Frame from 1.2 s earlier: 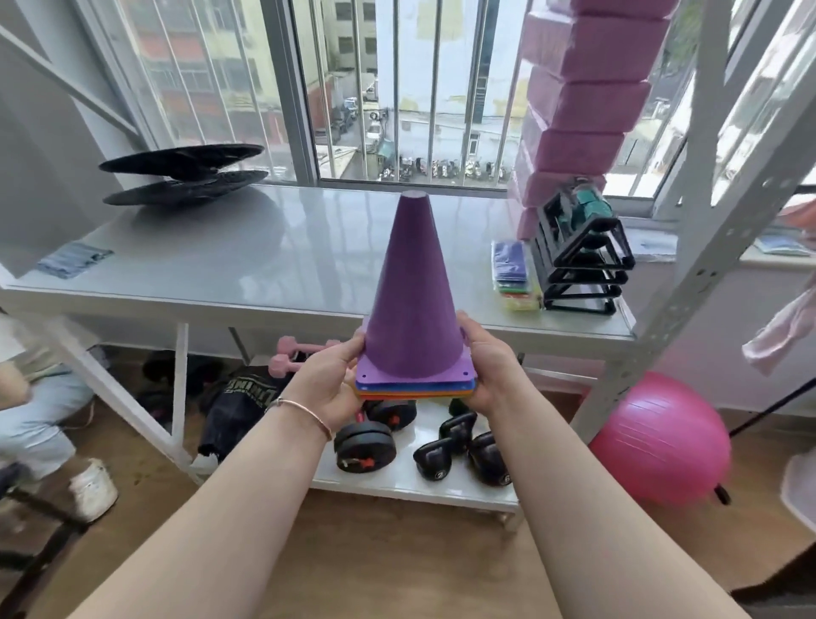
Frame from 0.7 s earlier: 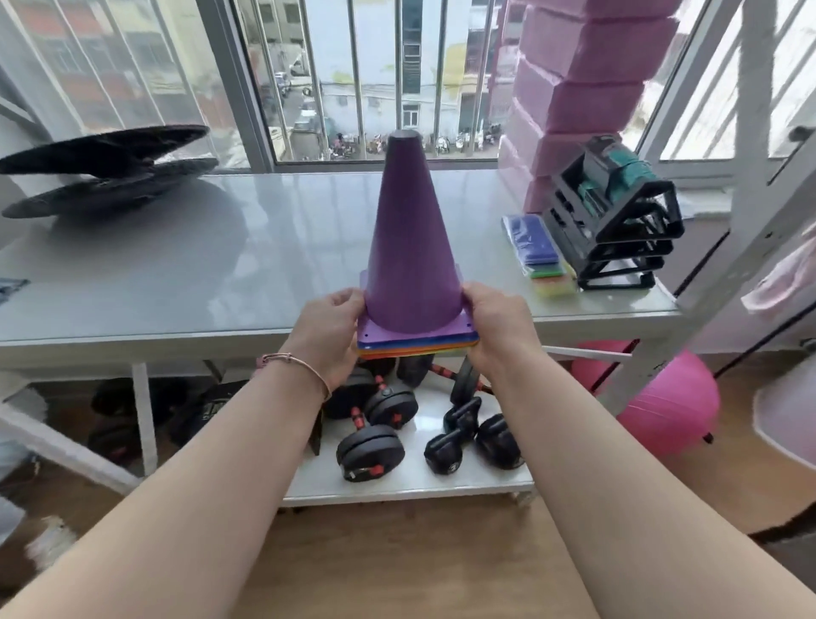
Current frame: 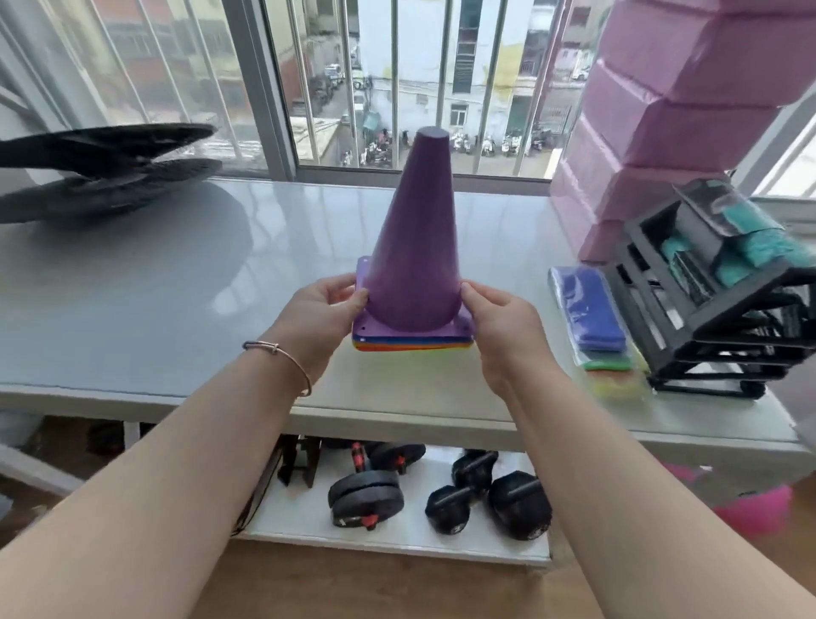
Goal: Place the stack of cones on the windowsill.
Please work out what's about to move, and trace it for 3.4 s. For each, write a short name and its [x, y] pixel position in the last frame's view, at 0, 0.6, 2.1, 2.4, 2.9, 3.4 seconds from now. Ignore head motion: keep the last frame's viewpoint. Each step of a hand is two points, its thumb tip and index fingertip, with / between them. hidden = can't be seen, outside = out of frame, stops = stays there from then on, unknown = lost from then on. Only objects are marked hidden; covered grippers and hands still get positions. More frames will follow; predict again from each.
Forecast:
stack of cones with purple top: [416, 253] [399, 220] [411, 163] stops
left hand: [365, 293]/[374, 281] [378, 267]/[380, 246] [394, 203]/[397, 189] [392, 202]/[396, 189] [392, 203]/[396, 188] [387, 194]/[367, 186]
right hand: [461, 289]/[450, 285] [435, 250]/[424, 246] [421, 199]/[429, 203] [420, 197]/[428, 199] [419, 198]/[426, 200] [427, 202]/[450, 180]

